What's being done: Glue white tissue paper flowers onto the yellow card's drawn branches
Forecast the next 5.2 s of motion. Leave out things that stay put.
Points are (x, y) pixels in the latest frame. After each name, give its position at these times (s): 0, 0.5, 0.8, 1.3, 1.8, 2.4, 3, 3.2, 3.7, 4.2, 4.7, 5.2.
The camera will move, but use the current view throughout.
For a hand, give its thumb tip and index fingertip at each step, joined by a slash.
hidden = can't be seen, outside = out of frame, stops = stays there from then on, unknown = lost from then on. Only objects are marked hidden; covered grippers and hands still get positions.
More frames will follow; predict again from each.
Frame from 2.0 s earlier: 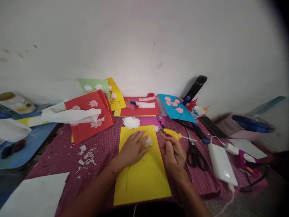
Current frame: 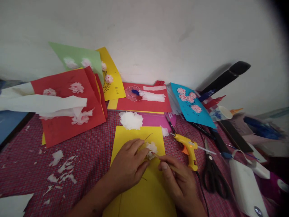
thin wooden stick tool: (169, 165) (168, 163) (168, 163) (168, 161) (167, 163) (166, 161) (166, 162) (167, 162) (168, 161) (173, 162) (178, 165) (177, 165)
left hand: (147, 161)/(149, 151) (147, 164)/(150, 154) (148, 164)/(150, 156) (148, 164)/(150, 156) (148, 164)/(150, 157) (148, 164)/(150, 156) (148, 165)/(151, 155) (148, 164)/(151, 155) (148, 164)/(150, 157) (141, 156)/(142, 155) (132, 126)/(133, 124) (126, 124)/(128, 124)
right hand: (164, 166)/(158, 163) (164, 165)/(158, 162) (164, 165)/(159, 161) (163, 163)/(157, 160) (162, 164)/(156, 162) (162, 163)/(156, 160) (160, 162)/(155, 158) (161, 163)/(155, 159) (165, 163)/(160, 158) (168, 164)/(165, 159) (174, 166)/(169, 162) (172, 168)/(167, 163)

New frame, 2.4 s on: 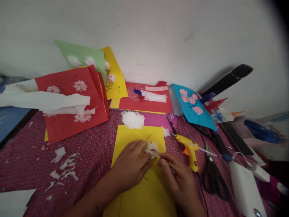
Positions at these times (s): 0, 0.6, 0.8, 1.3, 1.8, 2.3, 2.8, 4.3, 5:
thin wooden stick tool: (168, 161) (168, 162) (168, 161) (169, 161) (174, 162) (179, 165) (178, 165) (176, 165) (178, 166)
left hand: (149, 164)/(152, 156) (149, 164)/(152, 155) (149, 164)/(152, 155) (150, 163)/(151, 156) (143, 156)/(144, 155) (134, 125)/(135, 124) (128, 123)/(130, 124) (127, 115)/(125, 116) (129, 116)/(135, 111)
right hand: (163, 163)/(158, 159) (162, 162)/(157, 158) (163, 162)/(157, 158) (167, 163)/(162, 158) (170, 163)/(166, 158) (176, 166)/(171, 161) (174, 167)/(169, 162) (170, 166)/(165, 161) (170, 166)/(165, 164)

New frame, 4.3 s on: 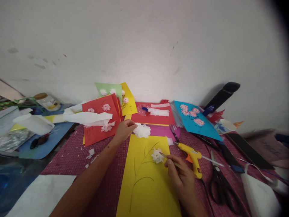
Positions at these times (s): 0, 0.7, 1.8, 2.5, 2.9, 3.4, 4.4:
small white tissue square: (137, 125) (141, 125) (146, 148) (150, 152) stops
left hand: (137, 125)/(136, 127) (138, 125)/(142, 122) (145, 148)/(144, 146) (151, 151)/(149, 145) (152, 152)/(150, 146) (151, 151)/(149, 145) (151, 152)/(150, 147)
right hand: (169, 163)/(165, 160) (169, 163)/(165, 161) (173, 165)/(167, 161) (168, 166)/(163, 161) (169, 162)/(164, 167) (173, 163)/(168, 160) (172, 162)/(168, 159)

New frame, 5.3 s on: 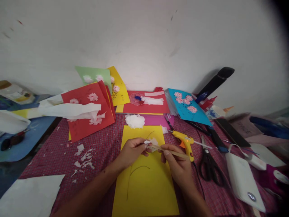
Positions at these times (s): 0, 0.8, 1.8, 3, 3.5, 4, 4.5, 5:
thin wooden stick tool: (170, 152) (176, 152) (170, 183) (166, 197) (165, 195) (164, 195) (163, 197) (165, 185)
small white tissue square: (148, 143) (155, 149) (147, 166) (146, 167) (146, 166) (147, 165) (144, 166) (148, 164)
left hand: (149, 145)/(152, 143) (151, 150)/(155, 148) (149, 166)/(156, 158) (150, 166)/(144, 152) (147, 165)/(144, 150) (149, 166)/(144, 151) (146, 158)/(143, 152) (148, 161)/(145, 153)
right hand: (165, 152)/(162, 148) (172, 150)/(168, 148) (167, 185)/(161, 182) (161, 196)/(153, 191) (161, 194)/(152, 188) (160, 194)/(151, 187) (161, 196)/(150, 188) (158, 183)/(153, 179)

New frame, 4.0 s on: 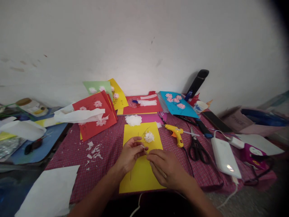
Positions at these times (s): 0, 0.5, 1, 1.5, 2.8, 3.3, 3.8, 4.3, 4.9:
thin wooden stick tool: (155, 164) (155, 165) (156, 158) (156, 161) (169, 156) (170, 151) (168, 151) (159, 139) (157, 123)
small white tissue square: (143, 147) (141, 148) (144, 146) (145, 150) (146, 152) (148, 152) (149, 154) (149, 142) (148, 129)
left hand: (145, 147)/(141, 139) (142, 142)/(140, 140) (143, 144)/(142, 141) (145, 146)/(144, 142) (144, 151)/(143, 145) (149, 156)/(150, 153) (148, 156)/(150, 157) (149, 145)/(149, 146) (150, 130)/(149, 134)
right hand: (153, 164)/(146, 160) (154, 166)/(145, 160) (151, 157)/(147, 154) (152, 159)/(147, 156) (157, 155)/(154, 153) (159, 152)/(157, 150) (156, 153)/(153, 154) (155, 142)/(154, 142) (153, 123)/(154, 127)

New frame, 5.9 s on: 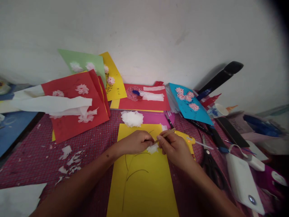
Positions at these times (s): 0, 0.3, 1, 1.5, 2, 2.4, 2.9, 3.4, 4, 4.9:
thin wooden stick tool: (164, 136) (163, 139) (162, 142) (162, 143) (162, 144) (162, 143) (161, 144) (175, 168) (171, 167) (169, 166)
left hand: (154, 142)/(154, 147) (152, 141)/(156, 145) (153, 141)/(156, 145) (153, 142)/(156, 144) (153, 142)/(155, 145) (153, 142)/(155, 145) (152, 142)/(156, 143) (147, 136)/(151, 137) (147, 146)/(151, 139) (148, 146)/(152, 139)
right hand: (159, 137)/(159, 142) (159, 139)/(159, 144) (158, 142)/(158, 144) (157, 145)/(156, 146) (156, 145)/(155, 146) (157, 145)/(155, 146) (160, 144)/(158, 146) (172, 170)/(167, 165) (167, 168)/(163, 164) (165, 166)/(162, 163)

